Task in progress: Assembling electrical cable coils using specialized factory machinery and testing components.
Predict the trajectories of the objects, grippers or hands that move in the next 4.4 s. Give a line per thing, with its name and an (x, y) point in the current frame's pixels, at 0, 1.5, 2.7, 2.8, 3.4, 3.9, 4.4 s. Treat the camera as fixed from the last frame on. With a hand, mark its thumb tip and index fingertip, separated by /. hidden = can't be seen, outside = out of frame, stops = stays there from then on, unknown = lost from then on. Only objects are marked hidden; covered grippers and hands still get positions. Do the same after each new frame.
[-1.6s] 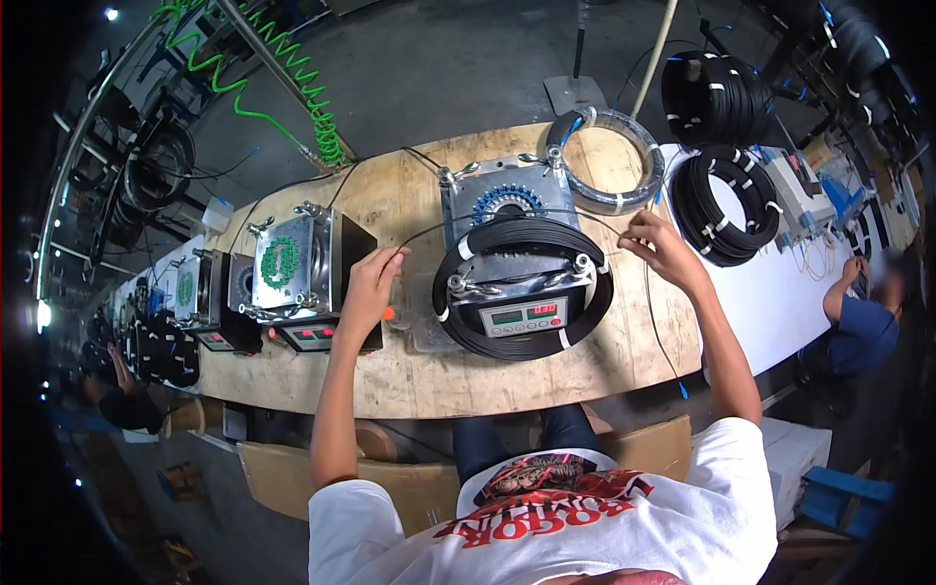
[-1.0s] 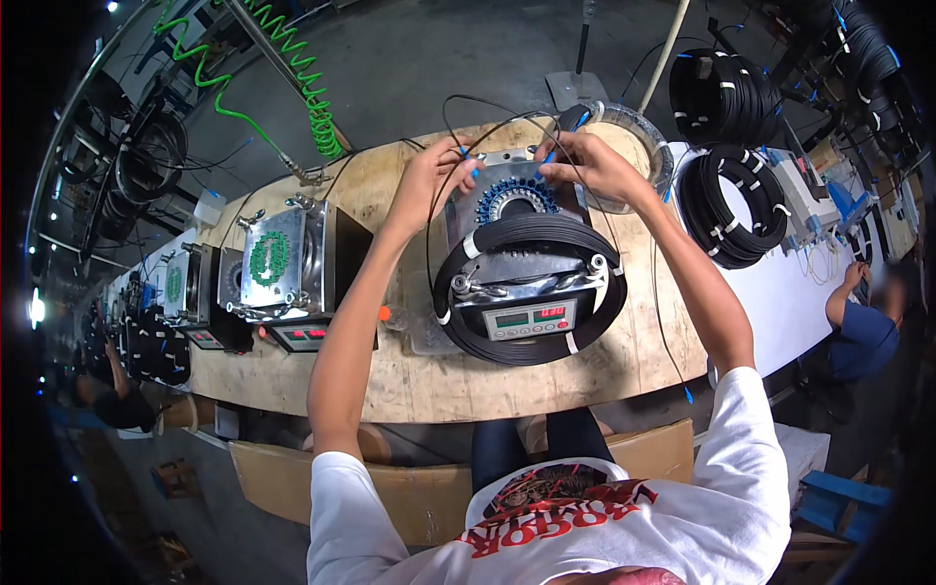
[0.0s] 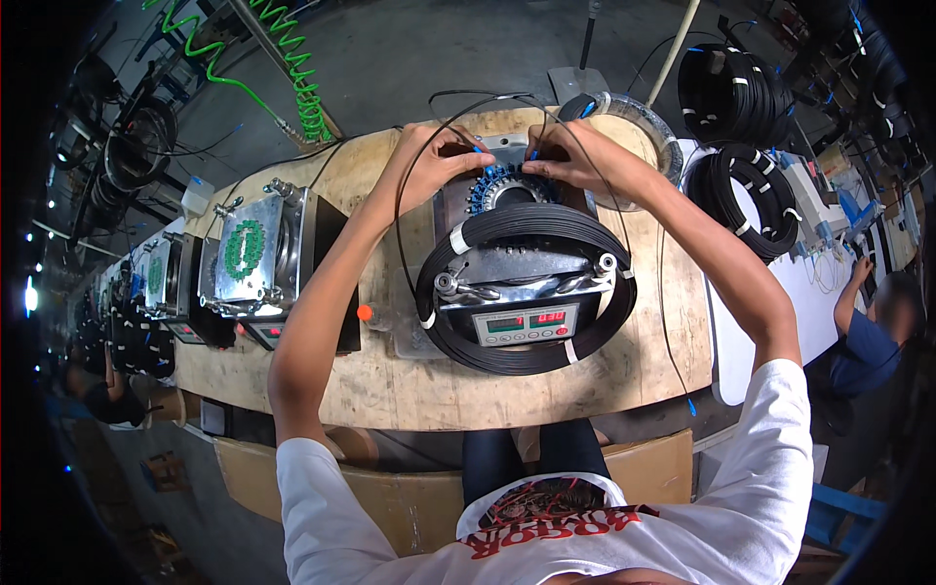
metal clamp post: hidden hidden (442, 137) (439, 134) (436, 136) (436, 132) (435, 155)
metal clamp post: (605, 266) (605, 266) (605, 260) (603, 260) (606, 256) (603, 251) (602, 246)
left hand: (486, 159)/(481, 148) (509, 166)/(505, 126) (478, 125)/(476, 127) (461, 121)/(459, 127) (417, 117)/(421, 122) (423, 119)/(427, 122) (489, 292)/(474, 265)
right hand: (528, 172)/(538, 159) (571, 105)/(572, 118) (627, 214)/(628, 196) (625, 219)/(625, 202) (618, 255)/(620, 232) stops

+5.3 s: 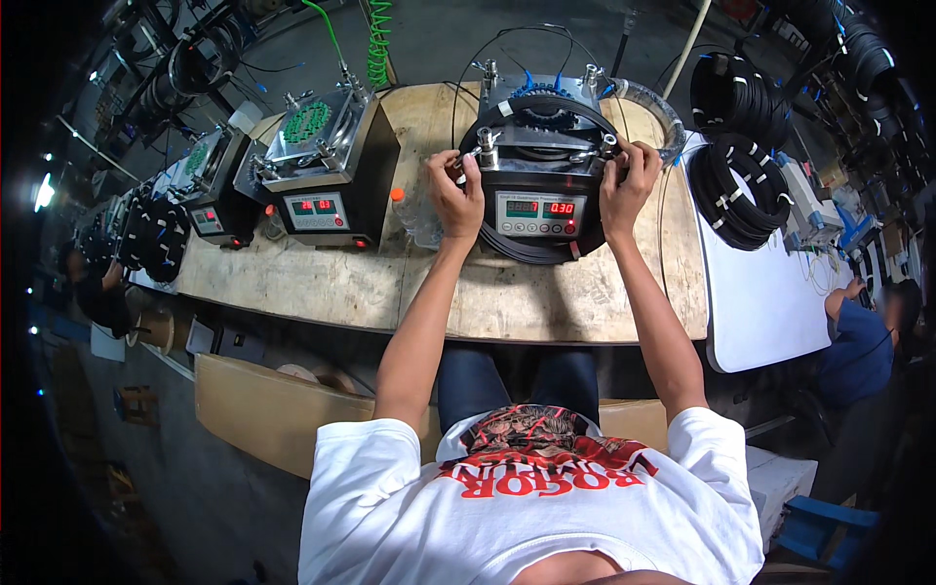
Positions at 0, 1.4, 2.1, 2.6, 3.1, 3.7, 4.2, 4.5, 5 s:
left hand: (471, 162)/(455, 156) (465, 161)/(460, 158) (465, 157)/(459, 153) (470, 154)/(462, 151) (464, 153)/(456, 155) (451, 145)/(446, 152) (507, 85)/(482, 64) (498, 99)/(486, 74) (488, 94)/(488, 60)
right hand: (616, 162)/(620, 139) (631, 162)/(633, 156) (591, 206)/(612, 170) (565, 228)/(565, 180) (593, 197)/(606, 174) (625, 159)/(625, 168) (591, 84)/(612, 59) (586, 99)/(595, 75) (599, 101)/(598, 73)

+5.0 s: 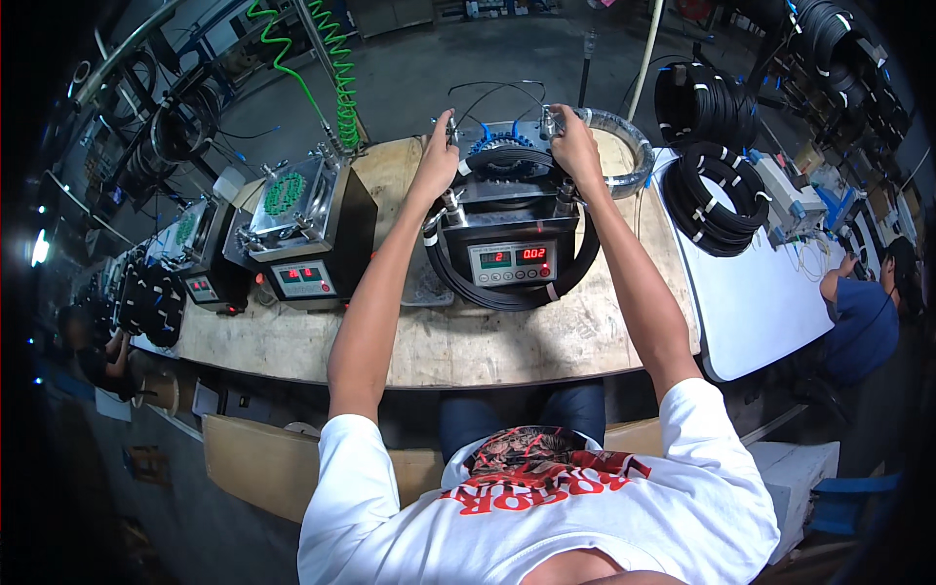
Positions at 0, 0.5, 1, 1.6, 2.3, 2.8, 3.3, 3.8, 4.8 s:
left hand: (452, 148)/(448, 113) (458, 152)/(454, 107) (456, 111)/(445, 109) (427, 112)/(441, 117) (449, 121)/(450, 113) (437, 129)/(440, 112) (428, 126)/(434, 115) (419, 118)/(435, 127) (427, 118)/(444, 131)
right hand: (561, 138)/(556, 110) (541, 137)/(551, 111) (568, 95)/(565, 99) (579, 101)/(564, 106) (552, 110)/(553, 100) (589, 105)/(570, 104) stops

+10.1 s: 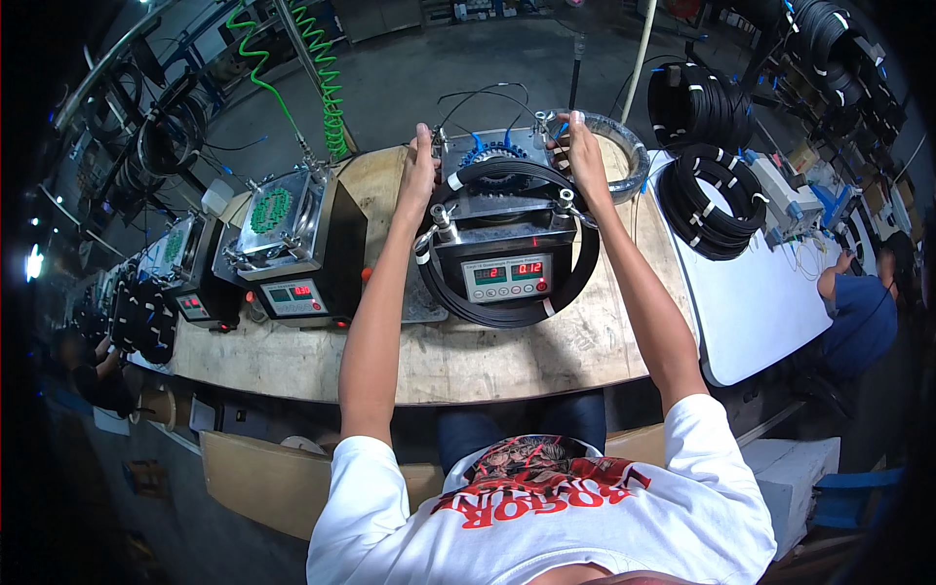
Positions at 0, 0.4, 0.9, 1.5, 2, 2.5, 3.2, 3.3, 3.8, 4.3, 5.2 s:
left hand: (421, 126)/(432, 137) (419, 126)/(427, 136) (424, 126)/(433, 138) (423, 125)/(433, 137) (420, 128)/(431, 135) (442, 152)/(426, 132) (445, 157)/(429, 136) (447, 158)/(431, 136) (446, 137)/(431, 138) (419, 129)/(432, 130) (412, 128)/(431, 137)
right hand: (579, 114)/(556, 123) (577, 115)/(555, 121) (577, 115)/(556, 120) (577, 114)/(554, 129) (572, 115)/(552, 125) (539, 143)/(545, 124) (544, 141)/(546, 126) (542, 144)/(542, 127) (540, 144)/(545, 126) (563, 117)/(551, 124) (569, 114)/(550, 129)

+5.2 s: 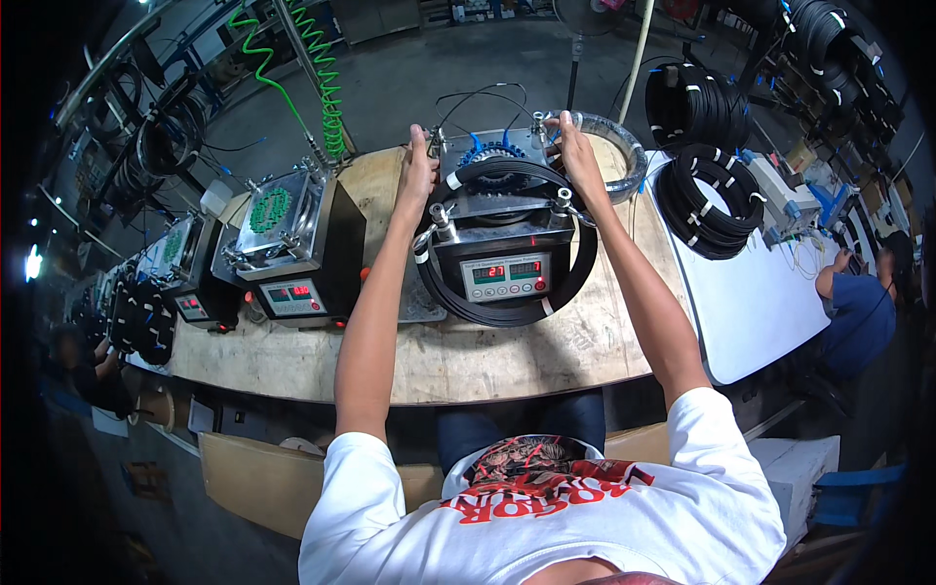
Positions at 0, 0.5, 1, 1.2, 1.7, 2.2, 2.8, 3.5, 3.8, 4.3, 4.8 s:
left hand: (411, 128)/(429, 138) (418, 126)/(434, 138) (423, 126)/(439, 145) (423, 129)/(433, 138) (425, 130)/(429, 139) stops

